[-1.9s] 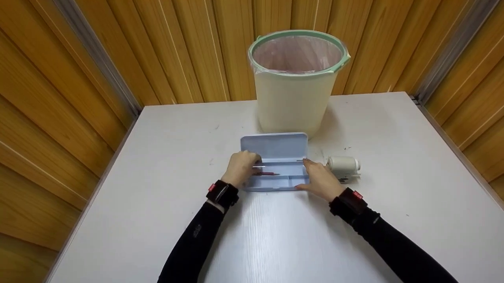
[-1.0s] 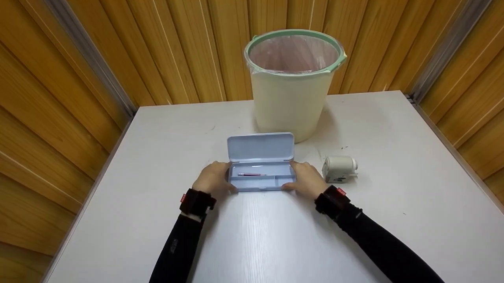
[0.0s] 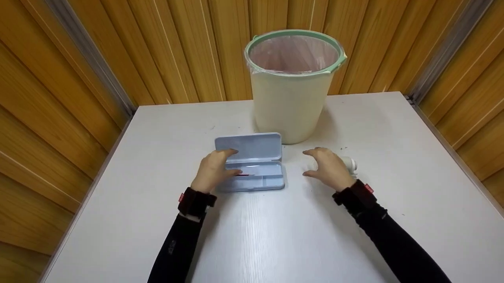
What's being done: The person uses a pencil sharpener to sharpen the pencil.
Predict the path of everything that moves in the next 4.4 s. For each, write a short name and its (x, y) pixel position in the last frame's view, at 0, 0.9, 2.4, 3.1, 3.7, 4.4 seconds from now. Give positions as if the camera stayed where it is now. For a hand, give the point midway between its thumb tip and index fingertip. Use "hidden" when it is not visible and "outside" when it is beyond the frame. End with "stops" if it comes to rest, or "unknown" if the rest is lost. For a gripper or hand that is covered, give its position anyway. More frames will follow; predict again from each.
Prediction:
white hand-crank pencil sharpener: (345, 166) (335, 170) (320, 159) (320, 166) (318, 159) (312, 153)
left hand: (243, 165) (293, 169) (318, 164) (312, 168) (316, 168) (309, 161)
right hand: (309, 166) (337, 168) (330, 154) (325, 168) (324, 160) (318, 158)

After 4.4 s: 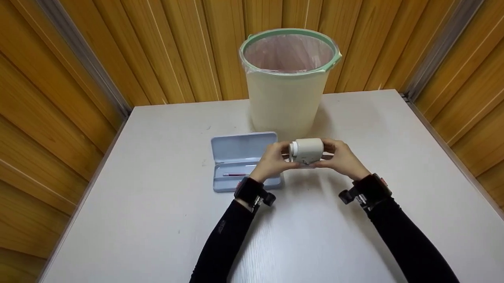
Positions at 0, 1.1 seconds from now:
white hand-crank pencil sharpener: (307, 152) (293, 150)
left hand: (305, 160) (294, 159)
right hand: (314, 157) (324, 159)

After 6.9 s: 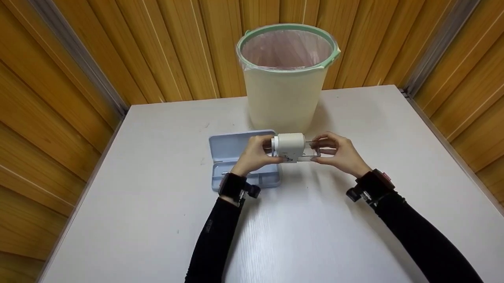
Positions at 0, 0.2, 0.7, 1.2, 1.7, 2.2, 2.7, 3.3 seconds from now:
white hand-crank pencil sharpener: (289, 147) (291, 148) (294, 149) (299, 150) (302, 152) (305, 154) (317, 156) (316, 161)
left hand: (289, 155) (291, 156) (294, 156) (298, 158) (300, 160) (304, 160) (274, 148) (206, 141)
right hand: (317, 154) (314, 155) (311, 156) (309, 157) (309, 154) (312, 156) (324, 156) (324, 162)

